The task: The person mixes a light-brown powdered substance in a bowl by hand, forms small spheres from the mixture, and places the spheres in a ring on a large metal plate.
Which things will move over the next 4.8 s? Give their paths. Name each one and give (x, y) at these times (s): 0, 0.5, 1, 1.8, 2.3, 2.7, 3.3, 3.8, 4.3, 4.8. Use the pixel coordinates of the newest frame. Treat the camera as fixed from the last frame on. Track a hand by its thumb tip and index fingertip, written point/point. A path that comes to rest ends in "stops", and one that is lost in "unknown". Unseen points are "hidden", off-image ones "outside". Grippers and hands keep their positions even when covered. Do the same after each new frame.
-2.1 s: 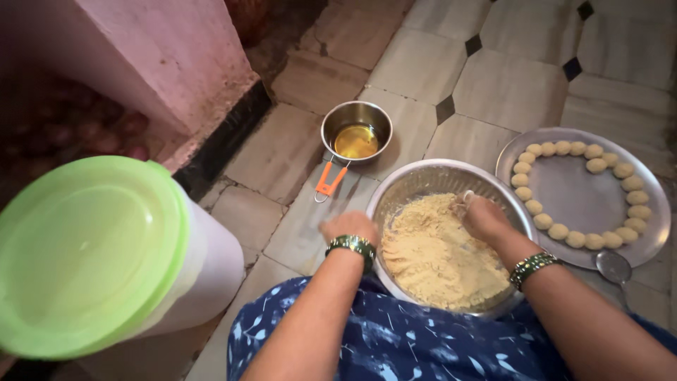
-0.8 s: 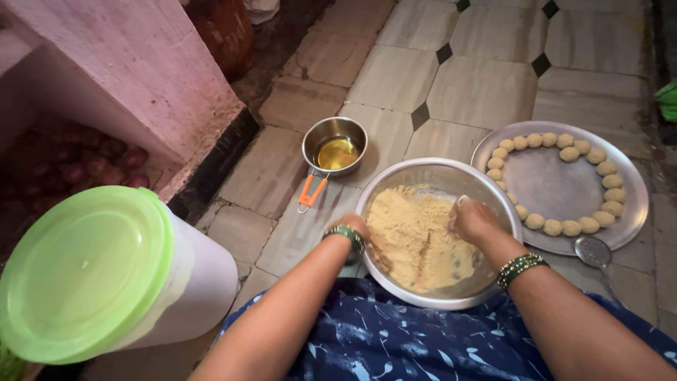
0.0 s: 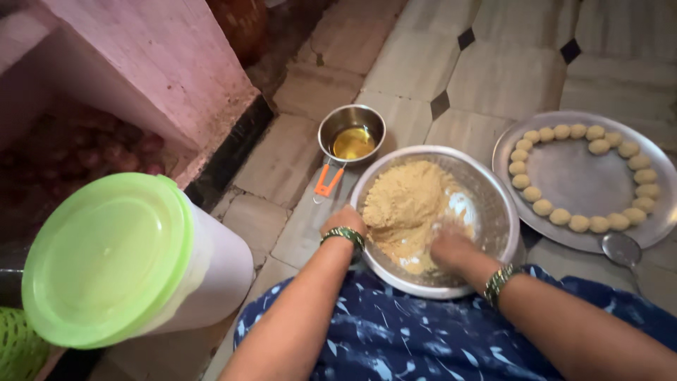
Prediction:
left hand: (356, 219)/(353, 215) (354, 211)/(353, 210) (351, 212)/(349, 215) (346, 221)/(342, 223) (358, 224)/(352, 228) (369, 236)/(363, 242) (361, 227)/(351, 232) (355, 232)/(353, 233) (356, 229)/(351, 230) (355, 230)/(347, 229)
right hand: (433, 244)/(437, 239) (395, 258)/(395, 252) (444, 265)/(451, 258) (433, 265)/(438, 266) (444, 259)/(444, 262) (414, 252)/(413, 248) (433, 229)/(439, 231) (440, 241)/(449, 237) (390, 265)/(397, 254) (438, 277)/(445, 261)

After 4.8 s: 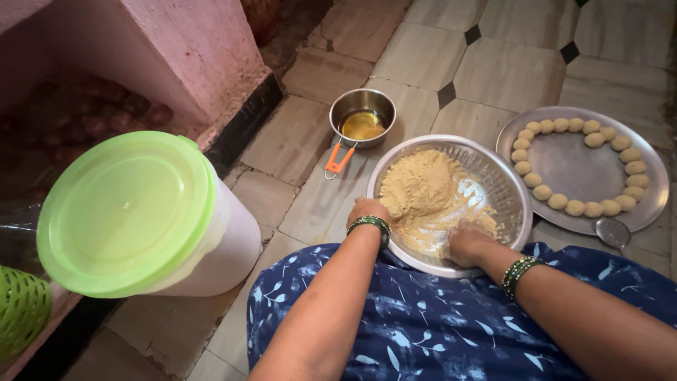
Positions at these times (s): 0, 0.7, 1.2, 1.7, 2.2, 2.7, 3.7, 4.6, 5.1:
small light-brown dough ball: hidden hidden hidden hidden (446, 204) (457, 199) (457, 199) (471, 185) (454, 186)
left hand: (371, 203)/(362, 204) (374, 206)/(363, 206) (374, 205)/(363, 206) (378, 209)/(367, 211) (385, 192)/(367, 182) (384, 198)/(374, 184) (390, 200)/(386, 188) stops
right hand: (449, 253)/(455, 239) (455, 242)/(459, 246) (453, 243)/(455, 247) (424, 231)/(411, 224) (438, 189)/(438, 186) (452, 171)/(451, 185) (445, 186)/(438, 185) (462, 154)/(462, 174) (456, 169)/(444, 175)

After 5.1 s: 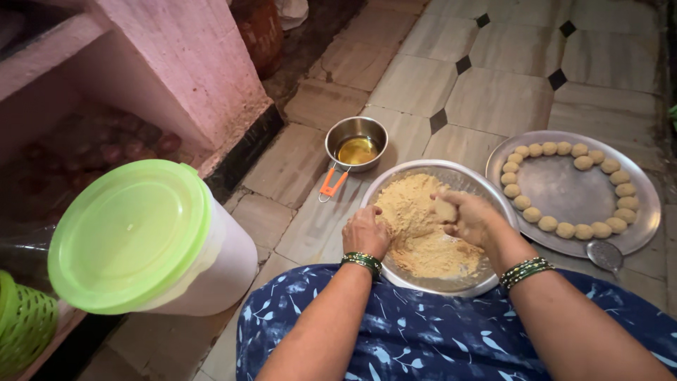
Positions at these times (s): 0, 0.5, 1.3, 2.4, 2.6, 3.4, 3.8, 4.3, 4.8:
small light-brown dough ball: (444, 210) (454, 212) (455, 206) (449, 212) (454, 213) (447, 222) (451, 216) (461, 212) (456, 210)
right hand: (445, 193)/(434, 199) (442, 186)/(448, 207) (452, 187)/(446, 198) (442, 201)/(438, 207) (445, 196)/(442, 199) (428, 219)/(430, 223) (441, 201)/(437, 207) (448, 189)/(452, 211) (450, 191)/(447, 204)

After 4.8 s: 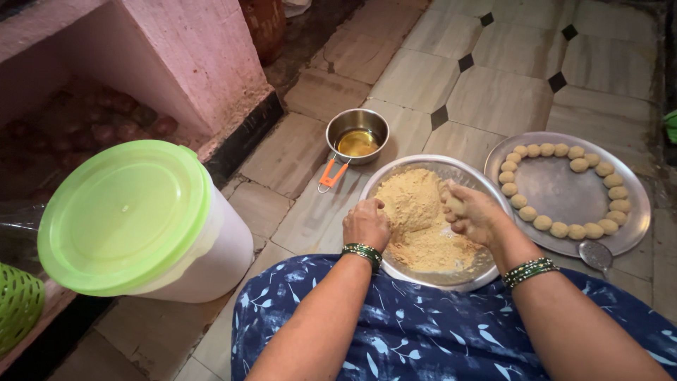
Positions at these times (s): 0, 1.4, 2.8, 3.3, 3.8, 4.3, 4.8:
right hand: (450, 185)/(447, 198) (439, 190)/(440, 203) (444, 185)/(445, 203) (430, 198)/(431, 217) (437, 188)/(441, 205) (428, 198)/(436, 217) (438, 191)/(441, 202)

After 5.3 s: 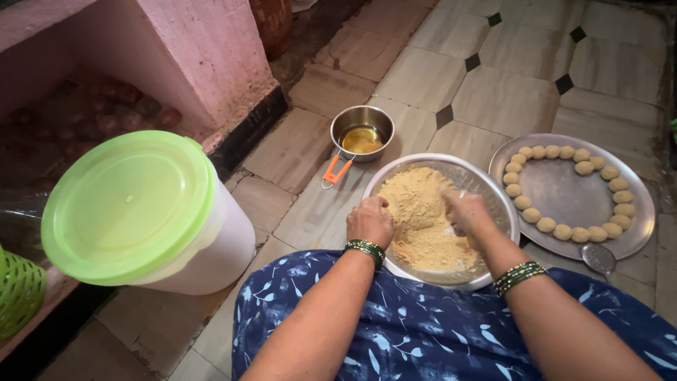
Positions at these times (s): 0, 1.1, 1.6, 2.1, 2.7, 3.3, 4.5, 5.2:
small light-brown dough ball: (456, 208) (464, 206) (459, 204) (462, 209) (464, 204) (457, 195) (463, 204) (445, 210)
right hand: (440, 189)/(445, 207) (456, 178)/(454, 194) (468, 174)/(449, 193) (458, 177)/(455, 201) (460, 166)/(459, 194) (458, 169)/(443, 190) (455, 169)/(459, 196) (426, 210)/(433, 212)

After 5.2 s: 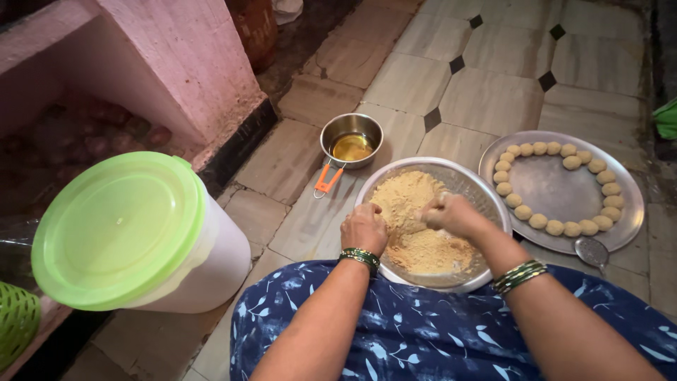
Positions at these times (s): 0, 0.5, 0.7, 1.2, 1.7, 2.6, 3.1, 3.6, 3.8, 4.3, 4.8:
small light-brown dough ball: (436, 214) (455, 207) (453, 207) (451, 202) (440, 209) (440, 205) (459, 206) (454, 191) (453, 201) (440, 205) (458, 207)
right hand: (417, 215)/(424, 216) (456, 166)/(454, 196) (451, 172)/(452, 199) (455, 172)/(442, 191) (432, 187)/(427, 202) (441, 187)/(433, 195) (456, 167)/(458, 194) (456, 167)/(442, 186) (450, 171)/(447, 194) (441, 188)/(431, 198) (452, 173)/(453, 198)

